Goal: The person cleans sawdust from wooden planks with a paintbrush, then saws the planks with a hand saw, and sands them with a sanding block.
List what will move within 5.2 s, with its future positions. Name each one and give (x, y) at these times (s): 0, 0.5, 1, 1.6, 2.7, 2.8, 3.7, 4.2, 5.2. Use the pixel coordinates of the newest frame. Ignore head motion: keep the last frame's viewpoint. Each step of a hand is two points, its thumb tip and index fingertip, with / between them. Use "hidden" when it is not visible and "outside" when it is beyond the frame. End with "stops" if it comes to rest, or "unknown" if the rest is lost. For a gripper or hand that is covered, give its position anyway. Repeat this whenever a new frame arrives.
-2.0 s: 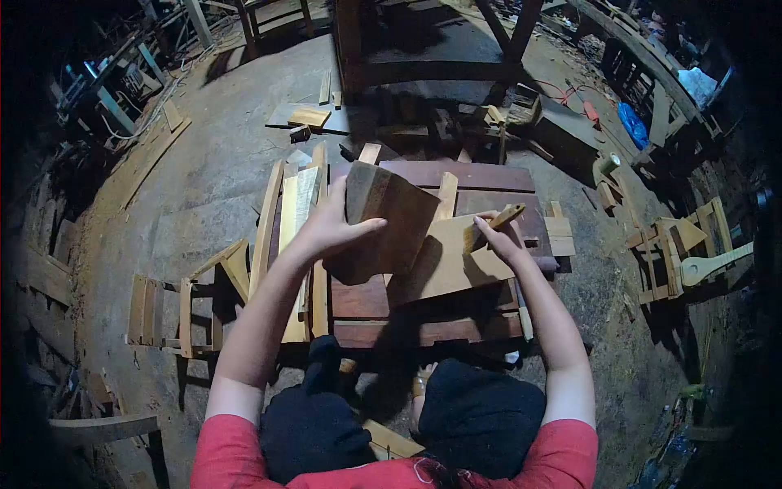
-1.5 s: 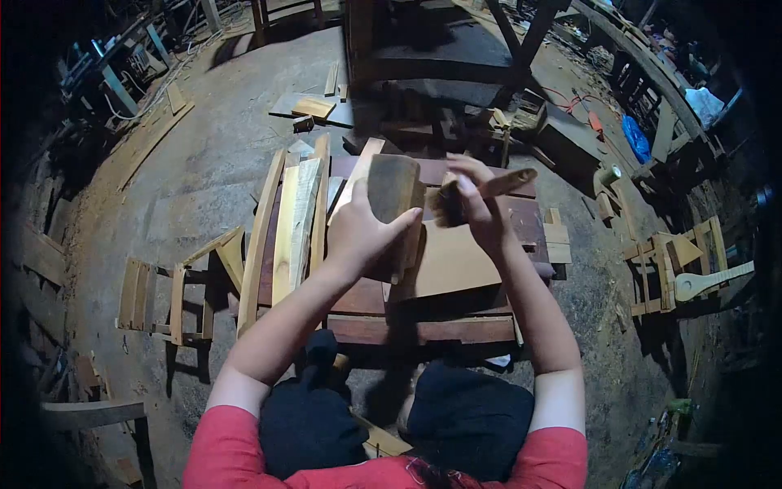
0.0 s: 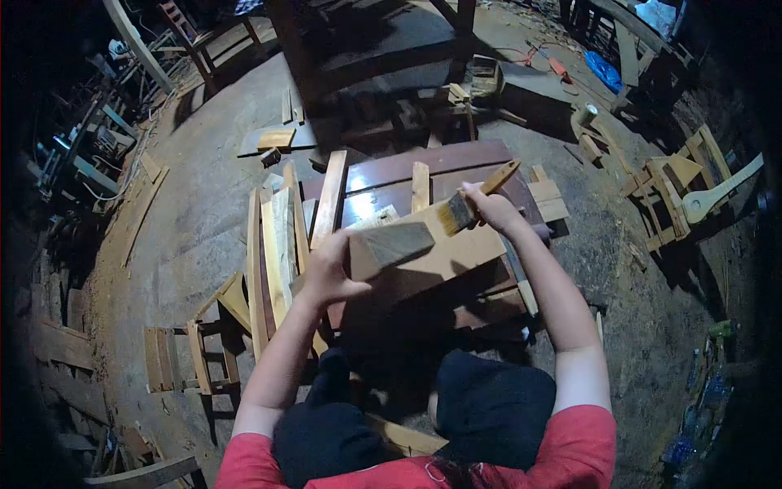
wooden-handled paintbrush: (474, 198) (425, 194) (461, 218) (427, 218) (416, 204) (401, 201) (422, 224) (405, 203) (432, 222)
right hand: (466, 185)/(463, 202) (397, 196)/(393, 197) (448, 214)/(444, 215) (420, 206)/(407, 204) (396, 204)/(390, 201) (385, 193)/(374, 192) (420, 210)/(407, 213) (383, 200)/(376, 200) (426, 211)/(417, 215)

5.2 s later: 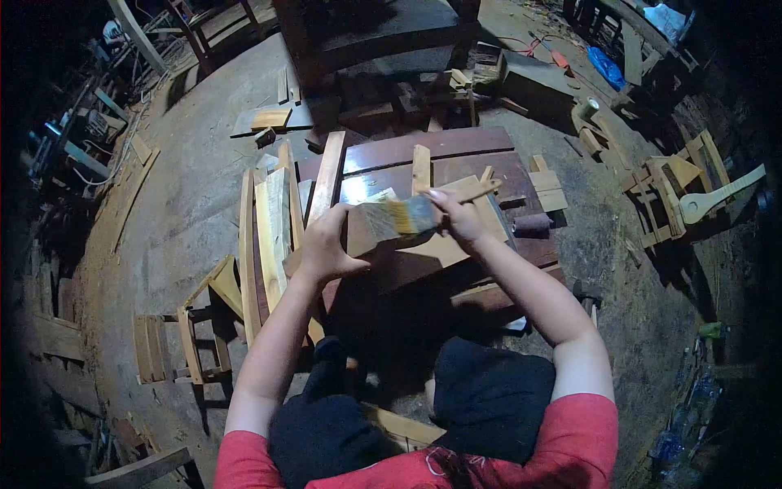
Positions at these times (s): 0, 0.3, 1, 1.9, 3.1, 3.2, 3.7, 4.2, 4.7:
wooden-handled paintbrush: (437, 207) (439, 194) (438, 198) (409, 190) (435, 195) (425, 184) (473, 207) (404, 213) (455, 188)
left hand: (371, 257)/(354, 210) (373, 259)/(357, 213) (371, 259)/(355, 212) (375, 255)/(360, 210) (380, 262)/(367, 213) (378, 261)/(365, 212) (374, 256)/(357, 209) (382, 246)/(372, 191) (343, 257)/(329, 223)
right hand: (432, 195)/(422, 199) (424, 192)/(425, 190) (423, 197)/(420, 197) (392, 187)/(379, 184) (416, 190)/(413, 189) (409, 175)/(398, 176) (460, 200)/(464, 203) (393, 208)/(380, 186) (436, 182)/(429, 174)

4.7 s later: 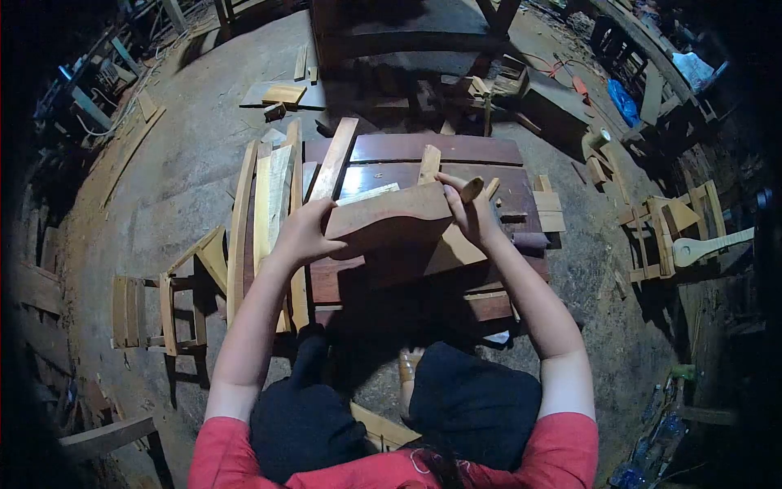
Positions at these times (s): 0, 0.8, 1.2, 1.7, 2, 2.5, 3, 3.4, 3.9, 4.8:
curved wooden block: (389, 220) (399, 208) (424, 208) (421, 215) (427, 218) (420, 228) (430, 221) (424, 215) (434, 218) (422, 216)
wooden-handled paintbrush: (468, 196) (470, 206) (493, 186) (477, 192) (489, 199) (470, 206) (462, 182) (470, 179) (502, 198) (501, 197)
left hand: (343, 247)/(335, 210) (400, 229)/(357, 155) (418, 231)/(377, 160) (418, 230)/(381, 180) (421, 235)/(386, 184) (425, 234)/(390, 158) (428, 244)/(407, 144) (414, 229)/(389, 199) (418, 224)/(390, 192) (407, 223)/(374, 194)
right hand: (450, 186)/(444, 176) (454, 194)/(445, 190) (487, 170)/(483, 190) (466, 183)/(452, 177) (477, 198)/(478, 195) (467, 193)/(449, 186) (454, 187)/(455, 175) (456, 175)/(451, 168) (491, 192)/(488, 199) (488, 190)/(487, 205)

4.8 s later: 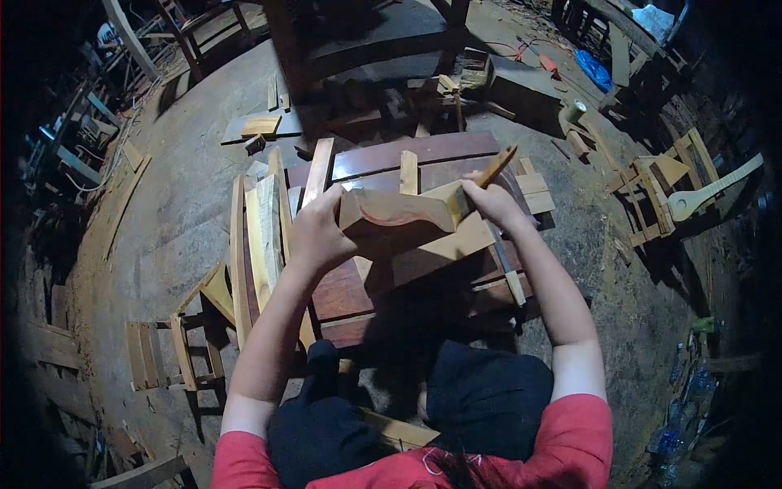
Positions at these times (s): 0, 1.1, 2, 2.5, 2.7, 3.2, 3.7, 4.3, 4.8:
wooden-handled paintbrush: (475, 187) (455, 193) (481, 201) (438, 183) (482, 199) (448, 184) (458, 183) (465, 186) (464, 189)
right hand: (461, 183)/(464, 198) (442, 187)/(429, 177) (476, 206)/(481, 212) (436, 171)/(419, 168) (468, 196)/(467, 198) (446, 170)/(424, 164) (443, 181)/(438, 179) (451, 187)/(448, 185) (449, 184)/(444, 179)

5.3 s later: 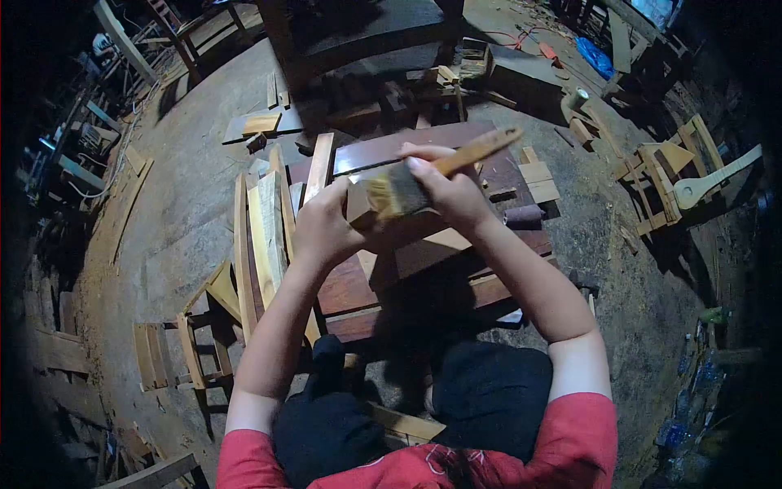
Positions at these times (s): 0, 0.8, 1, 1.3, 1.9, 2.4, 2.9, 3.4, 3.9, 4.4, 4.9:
curved wooden block: (391, 220) (382, 211) (380, 216) (340, 240) (270, 216) (281, 212) (277, 218) stops
wooden-handled paintbrush: (434, 172) (507, 196) (521, 239) (545, 295) (546, 299) (534, 279) (481, 251) (347, 213) (331, 215) (328, 224) (326, 225)
left hand: (388, 222)/(360, 188) (353, 231)/(327, 205) (348, 252)/(326, 213) (313, 259)/(284, 240) (249, 230)/(241, 240) (271, 250)/(260, 252) (251, 324)/(252, 326) (266, 342)/(256, 343) (264, 336)/(253, 343) (265, 340)/(263, 346) (264, 339)/(250, 340)
right hand: (411, 163)/(400, 159) (496, 186)/(495, 184) (512, 227)/(511, 219) (541, 274)/(542, 266) (543, 282)/(545, 273) (531, 264)/(534, 253) (483, 237)/(481, 222) (358, 222)/(371, 206) (351, 206)/(343, 198) (339, 214)/(340, 206) (446, 170)/(442, 162)

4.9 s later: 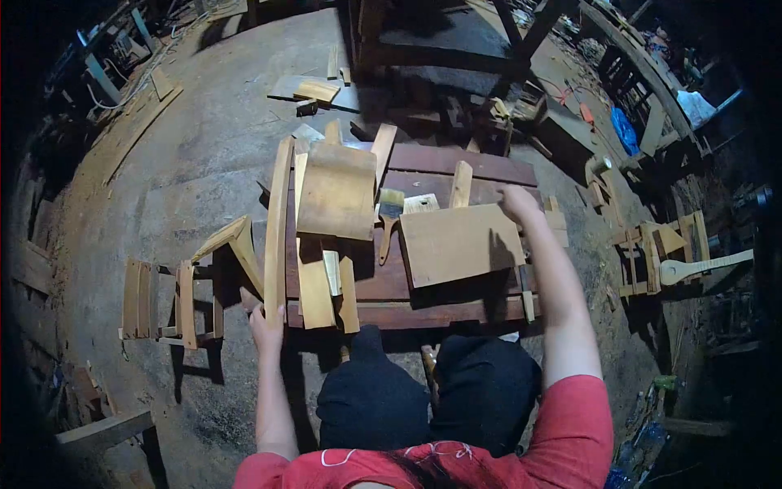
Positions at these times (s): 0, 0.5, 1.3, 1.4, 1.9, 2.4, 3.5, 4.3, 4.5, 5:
curved wooden block: (337, 192) (337, 192) (337, 192) (337, 192) (315, 194) (316, 195) (287, 187) (271, 192) stops
long narrow wooden plank: (276, 224) (278, 239) (278, 239) (278, 239) (270, 232) (267, 232) (260, 275) stops
pale rough-edged wood strip: (331, 263) (331, 263) (322, 257) (319, 257) (295, 256) (295, 257) hidden (289, 244) (298, 201) (313, 216)
flat yellowish wooden plank: (310, 263) (310, 263) (310, 263) (310, 263) (280, 242) (277, 244) (275, 260) stops
long narrow wooden plank: (346, 275) (346, 275) (346, 275) (346, 275) (305, 266) (307, 265) (314, 228) stops
left hand: (283, 310)/(264, 308) (349, 277)/(316, 253) (348, 287)/(325, 248) (345, 288)/(321, 246) (306, 285)/(287, 243) (307, 286)/(286, 246) (288, 233)/(271, 204) (296, 261)/(266, 232) (285, 262)/(272, 245) (297, 277)/(278, 259)
right hand: (502, 200)/(499, 192) (522, 262)/(530, 249) (495, 249)/(503, 225) (460, 244)/(461, 215) (349, 249)/(320, 211) (339, 226)/(325, 210) (355, 231)/(352, 207) (358, 233)/(351, 209) (358, 234)/(353, 211) (361, 234)/(355, 215)

